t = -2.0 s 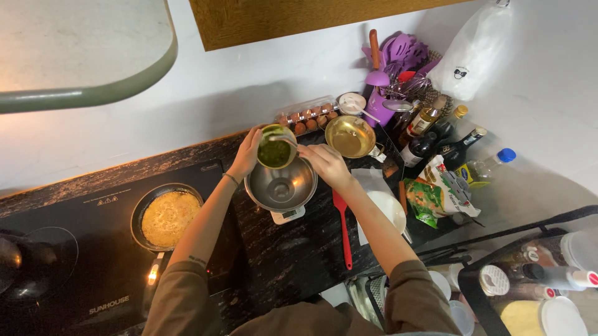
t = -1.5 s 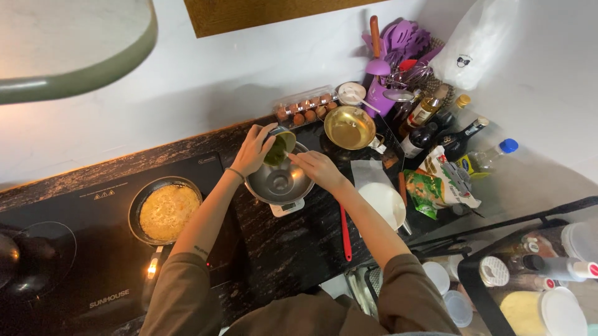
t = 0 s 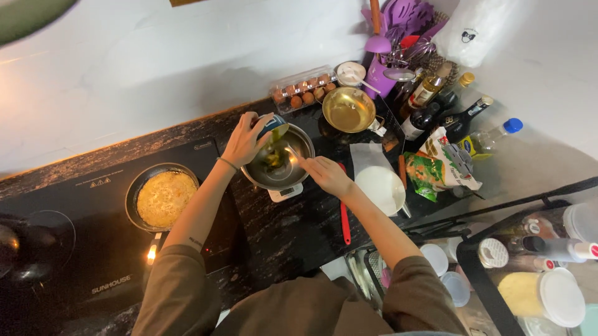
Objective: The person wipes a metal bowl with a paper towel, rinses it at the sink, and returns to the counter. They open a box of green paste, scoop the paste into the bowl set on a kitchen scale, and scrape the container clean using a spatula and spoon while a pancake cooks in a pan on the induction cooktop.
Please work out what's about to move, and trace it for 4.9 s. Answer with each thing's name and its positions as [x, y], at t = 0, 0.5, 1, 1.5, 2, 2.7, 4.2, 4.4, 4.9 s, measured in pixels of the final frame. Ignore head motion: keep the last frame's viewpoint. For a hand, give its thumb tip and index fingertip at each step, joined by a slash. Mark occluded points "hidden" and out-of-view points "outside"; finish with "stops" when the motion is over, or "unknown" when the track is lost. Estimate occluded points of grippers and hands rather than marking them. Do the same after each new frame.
metal spoon: [292, 152] [297, 140] [298, 135] [274, 145] [278, 138] [289, 136] [291, 142] [290, 127] [285, 130]
left hand: [271, 134]/[271, 114] [264, 121]/[266, 104] [256, 112]/[259, 101] [252, 106]/[262, 99] [253, 105]/[267, 102] [254, 102]/[268, 101] [263, 105]/[271, 97] [263, 104]/[270, 97] [266, 103]/[266, 99]
right hand: [307, 169]/[300, 159] [307, 156]/[306, 147] [306, 145]/[306, 137] [288, 157]/[281, 144] [293, 153]/[288, 139] [307, 153]/[294, 144] [309, 151]/[296, 139] [310, 150]/[295, 138] [307, 150]/[289, 137]

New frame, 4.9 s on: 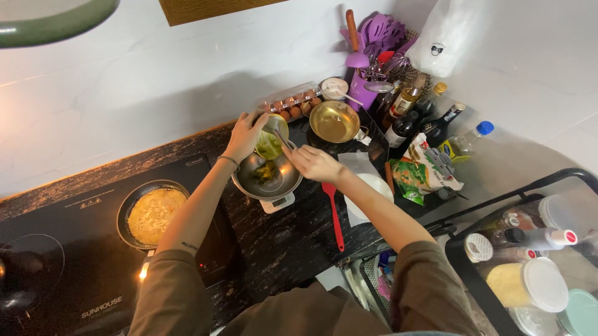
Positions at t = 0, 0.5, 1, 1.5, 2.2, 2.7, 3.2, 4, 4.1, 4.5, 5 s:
small blue and white ceramic bowl: [272, 135] [272, 135] [272, 134] [275, 132] [272, 128] [270, 129] [271, 129] [268, 132] [266, 133] [260, 132] [261, 133]
metal spoon: [282, 140] [281, 143] [283, 159] [286, 138] [284, 146] [278, 150] [276, 135] [289, 131] [290, 130] [294, 152] [296, 163]
left hand: [265, 116]/[264, 113] [267, 116]/[265, 113] [267, 115]/[265, 113] [269, 124]/[270, 111] [268, 131]/[269, 112] [268, 130]/[268, 111] [264, 126]/[267, 108] [263, 126]/[262, 112] [261, 125]/[261, 112] [255, 124]/[251, 112] [255, 125]/[252, 113]
right hand: [303, 159]/[286, 146] [305, 163]/[291, 150] [305, 171]/[292, 156] [311, 172]/[298, 158] [316, 176]/[299, 161] [314, 180]/[296, 168] [305, 165]/[290, 150] [312, 166]/[302, 154] [312, 167]/[303, 155] [307, 180]/[300, 168] [298, 165]/[298, 165]

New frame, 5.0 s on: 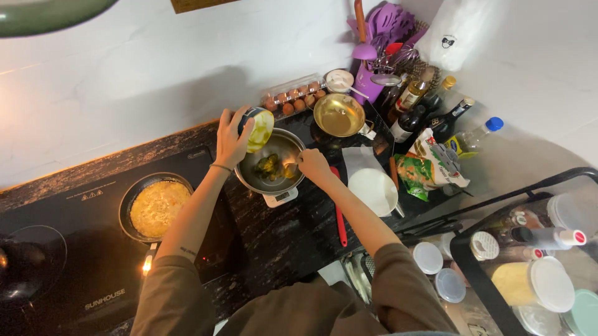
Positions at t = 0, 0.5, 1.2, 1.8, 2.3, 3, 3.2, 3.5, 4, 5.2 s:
red silicone spatula: [338, 209] [338, 209] [342, 172] [299, 142] [301, 158] [304, 155] [314, 148] [312, 153] [303, 150] [304, 152]
left hand: [251, 120]/[247, 108] [245, 122]/[243, 110] [236, 117]/[237, 108] [243, 118]/[254, 114] [251, 120]/[252, 111] [250, 117]/[248, 106] [246, 117]/[250, 110] [243, 117]/[251, 111] [246, 116]/[256, 111] [255, 114]/[263, 107]
right hand: [297, 159]/[297, 158] [329, 169]/[337, 171] [347, 196]/[350, 189] [309, 151]/[294, 131] [311, 168]/[303, 151] [306, 161]/[305, 150] [317, 154]/[313, 140] [316, 158]/[313, 147] [301, 156]/[302, 143] [306, 158]/[304, 149]

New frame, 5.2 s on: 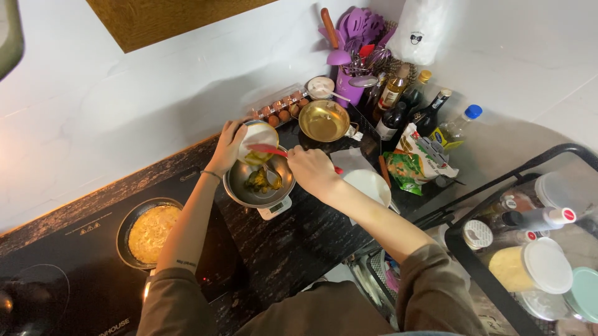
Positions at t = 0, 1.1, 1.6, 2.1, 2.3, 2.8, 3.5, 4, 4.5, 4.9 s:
small blue and white ceramic bowl: [258, 142] [258, 137] [260, 141] [256, 140] [256, 139] [249, 141] [246, 144] [252, 146] [255, 143] [254, 140]
red silicone spatula: [293, 157] [294, 156] [294, 157] [296, 159] [296, 164] [295, 180] [296, 187] [298, 174] [298, 174] [292, 181]
left hand: [246, 127]/[253, 120] [247, 126]/[251, 116] [249, 132]/[256, 121] [250, 134]/[252, 120] [248, 135]/[249, 121] [239, 136]/[241, 123] [239, 138]/[239, 125] [250, 145]/[249, 129] [252, 143]/[250, 128] [244, 137]/[245, 123]
right hand: [299, 163]/[296, 155] [298, 167]/[297, 156] [299, 163]/[296, 156] [299, 163]/[300, 160] [297, 166]/[293, 163] [304, 184]/[301, 180] [305, 192]/[303, 189] [304, 179]/[303, 174] [302, 179]/[300, 177] [299, 186]/[297, 185]

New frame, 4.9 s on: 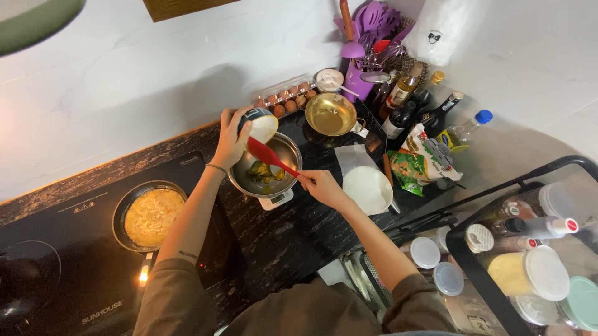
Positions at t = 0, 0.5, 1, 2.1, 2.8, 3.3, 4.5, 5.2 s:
small blue and white ceramic bowl: [259, 127] [247, 129] [251, 129] [253, 130] [260, 127] [254, 128] [243, 123] [253, 123]
red silicone spatula: [292, 172] [302, 172] [294, 176] [306, 165] [300, 161] [296, 175] [321, 169] [308, 169]
left hand: [249, 123]/[250, 108] [232, 114]/[237, 106] [232, 112]/[240, 106] [238, 119]/[240, 109] [250, 123]/[250, 111] [233, 118]/[240, 108] [217, 112]/[235, 111] [225, 112]/[244, 111]
right hand: [300, 177]/[297, 176] [310, 180]/[309, 173] [303, 184]/[301, 177] [314, 174]/[311, 163] [304, 167]/[304, 161] [302, 185]/[303, 178] [328, 177]/[328, 168] [316, 177]/[315, 168]

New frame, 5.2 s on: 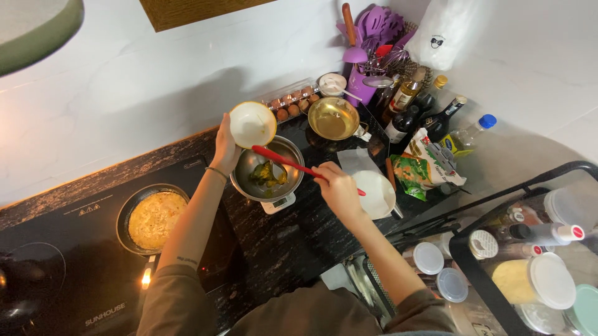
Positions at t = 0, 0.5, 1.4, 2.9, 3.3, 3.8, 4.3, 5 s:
small blue and white ceramic bowl: [252, 125] [238, 134] [235, 142] [255, 142] [259, 142] [255, 138] [244, 141] [260, 142]
red silicone spatula: [307, 171] [303, 183] [305, 180] [299, 153] [295, 164] [289, 176] [296, 167] [294, 164]
left hand: [225, 115]/[243, 113] [214, 127]/[217, 118] [212, 138]/[214, 128] [241, 133]/[241, 123] [241, 134]/[245, 122] [230, 133]/[239, 125] [217, 143]/[237, 132] [231, 139]/[243, 125]
right hand: [316, 179]/[315, 169] [312, 193]/[311, 183] [311, 193]/[313, 183] [312, 166]/[305, 150] [301, 168]/[298, 166] [295, 176]/[291, 184] [300, 167]/[299, 177] [298, 164]/[299, 175]

